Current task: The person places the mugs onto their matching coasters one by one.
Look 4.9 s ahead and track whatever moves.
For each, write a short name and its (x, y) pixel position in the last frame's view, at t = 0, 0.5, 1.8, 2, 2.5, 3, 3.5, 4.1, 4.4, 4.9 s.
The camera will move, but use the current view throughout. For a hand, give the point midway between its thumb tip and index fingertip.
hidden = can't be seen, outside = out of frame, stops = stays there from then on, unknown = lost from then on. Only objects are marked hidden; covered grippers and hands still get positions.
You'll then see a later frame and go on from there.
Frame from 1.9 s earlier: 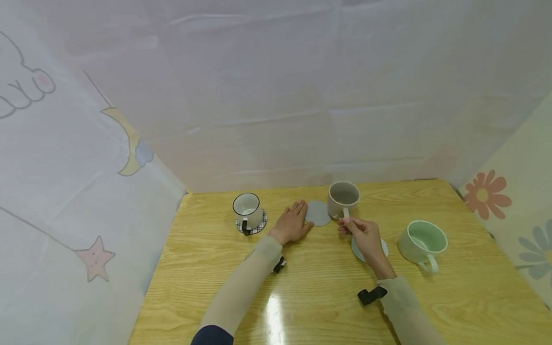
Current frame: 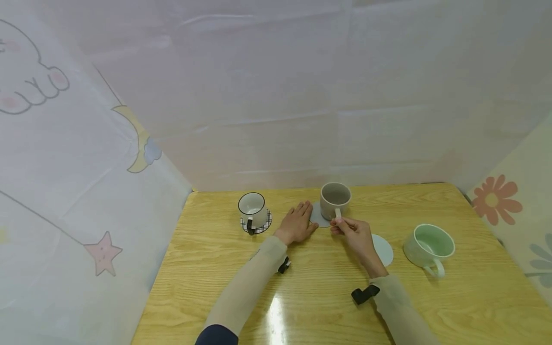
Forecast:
right hand: (340, 221) (339, 221) (333, 221) (332, 221) (330, 222) (331, 223) (330, 223) (331, 223) (331, 223) (336, 221)

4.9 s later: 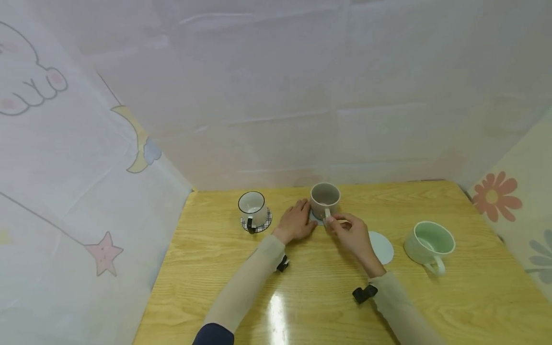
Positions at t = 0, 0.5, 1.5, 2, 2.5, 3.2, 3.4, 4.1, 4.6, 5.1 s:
left hand: (319, 211) (315, 209) (320, 221) (330, 229) (341, 235) (358, 240) (360, 239) (370, 242) (375, 244) (374, 246)
right hand: (336, 219) (342, 218) (381, 227) (413, 234) (436, 243) (450, 258) (450, 260) (447, 263) (443, 264) (439, 265)

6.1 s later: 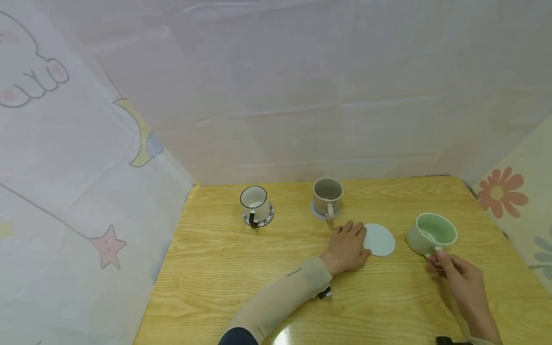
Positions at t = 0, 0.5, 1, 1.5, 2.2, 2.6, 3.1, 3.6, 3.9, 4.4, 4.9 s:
light green mug: (432, 236) (431, 235) (434, 231) (432, 229) (428, 227) (425, 226) (423, 224) (420, 225) (417, 226) (412, 225) (408, 226)
right hand: (439, 258) (442, 255) (446, 253) (445, 252) (441, 250) (439, 249) (437, 249) (434, 249) (430, 250) (425, 249) (419, 248)

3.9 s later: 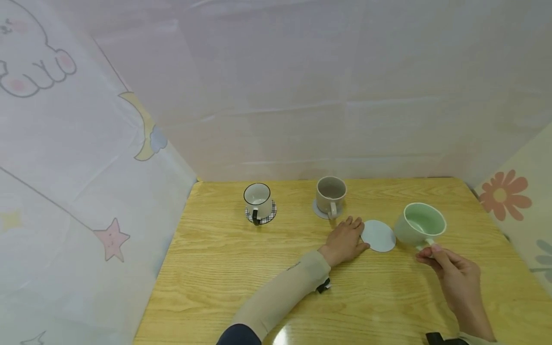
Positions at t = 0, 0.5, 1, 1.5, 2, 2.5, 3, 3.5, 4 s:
light green mug: (420, 226) (415, 225) (411, 225) (407, 225) (402, 225) (398, 225) (396, 226) (393, 226) (390, 226)
right hand: (433, 250) (428, 249) (422, 248) (418, 247) (413, 245) (409, 247) (407, 249) (402, 248) (400, 249)

